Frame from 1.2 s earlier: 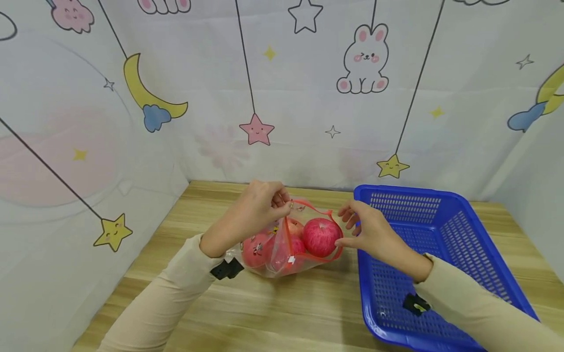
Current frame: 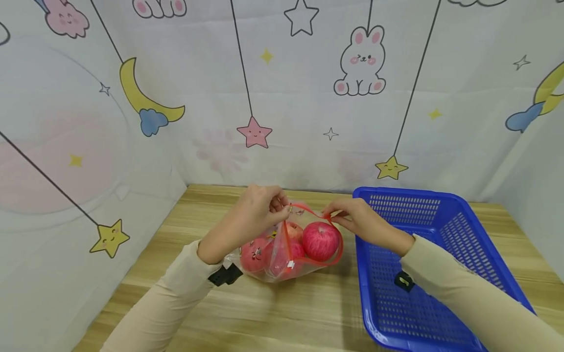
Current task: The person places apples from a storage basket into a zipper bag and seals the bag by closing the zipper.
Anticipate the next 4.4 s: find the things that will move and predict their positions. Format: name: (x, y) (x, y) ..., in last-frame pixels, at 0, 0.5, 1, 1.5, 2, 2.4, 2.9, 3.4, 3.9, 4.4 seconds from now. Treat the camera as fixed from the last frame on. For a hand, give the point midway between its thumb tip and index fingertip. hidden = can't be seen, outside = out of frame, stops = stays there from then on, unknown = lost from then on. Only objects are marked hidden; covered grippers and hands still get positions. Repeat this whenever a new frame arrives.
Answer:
clear zipper bag with red seal: (288, 245) (288, 246) (290, 247) (289, 247) (281, 241) (281, 240) (281, 237) (284, 231) (294, 229) (290, 233)
red apple: (321, 241) (321, 241) (321, 241) (321, 241) (321, 241) (321, 241) (321, 241) (315, 238) (313, 227) (320, 216)
left hand: (281, 210) (281, 210) (286, 214) (290, 220) (292, 276) (283, 279) (278, 275) (267, 271) (252, 258) (229, 231)
right hand: (321, 219) (322, 221) (322, 217) (323, 217) (324, 216) (326, 214) (328, 212) (331, 208) (336, 196) (343, 178)

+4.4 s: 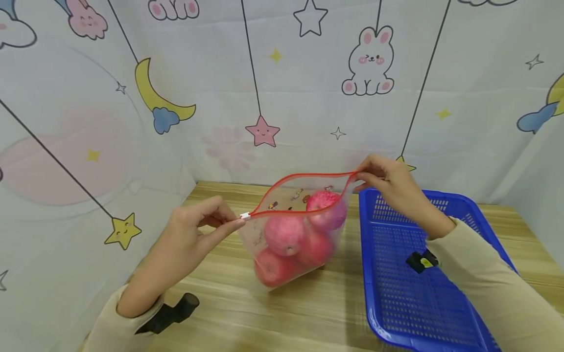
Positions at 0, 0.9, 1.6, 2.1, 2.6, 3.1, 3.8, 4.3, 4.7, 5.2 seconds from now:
left hand: (237, 225) (227, 212) (228, 216) (228, 215) (229, 214) stops
right hand: (349, 176) (338, 172) (333, 171) (325, 165) (288, 183) (244, 207) (234, 212) stops

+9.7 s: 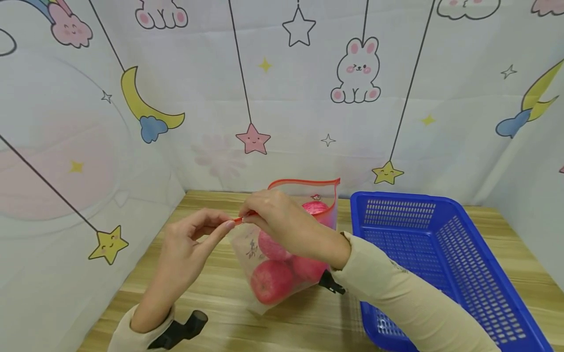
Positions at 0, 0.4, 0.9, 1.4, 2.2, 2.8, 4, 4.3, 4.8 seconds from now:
right hand: (239, 220) (239, 221) (241, 221) (241, 221) (244, 221) (246, 221) (249, 220) (251, 220) (254, 220)

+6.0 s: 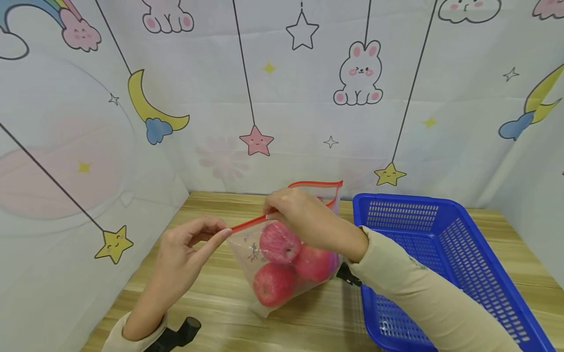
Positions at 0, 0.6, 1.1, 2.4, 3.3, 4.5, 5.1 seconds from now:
right hand: (263, 218) (266, 217) (268, 217) (271, 215) (275, 215) stops

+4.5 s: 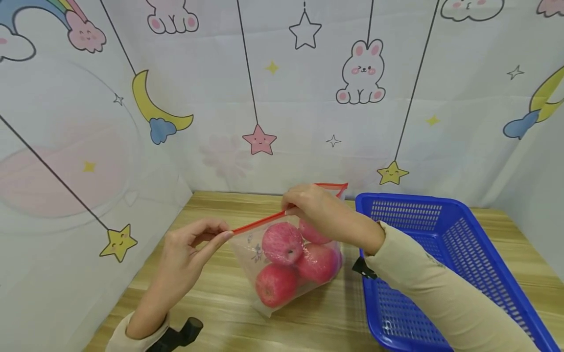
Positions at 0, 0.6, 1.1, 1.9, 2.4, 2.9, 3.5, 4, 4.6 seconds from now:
right hand: (282, 214) (283, 214) (284, 212) (287, 211) (289, 211) (290, 210) (292, 209) stops

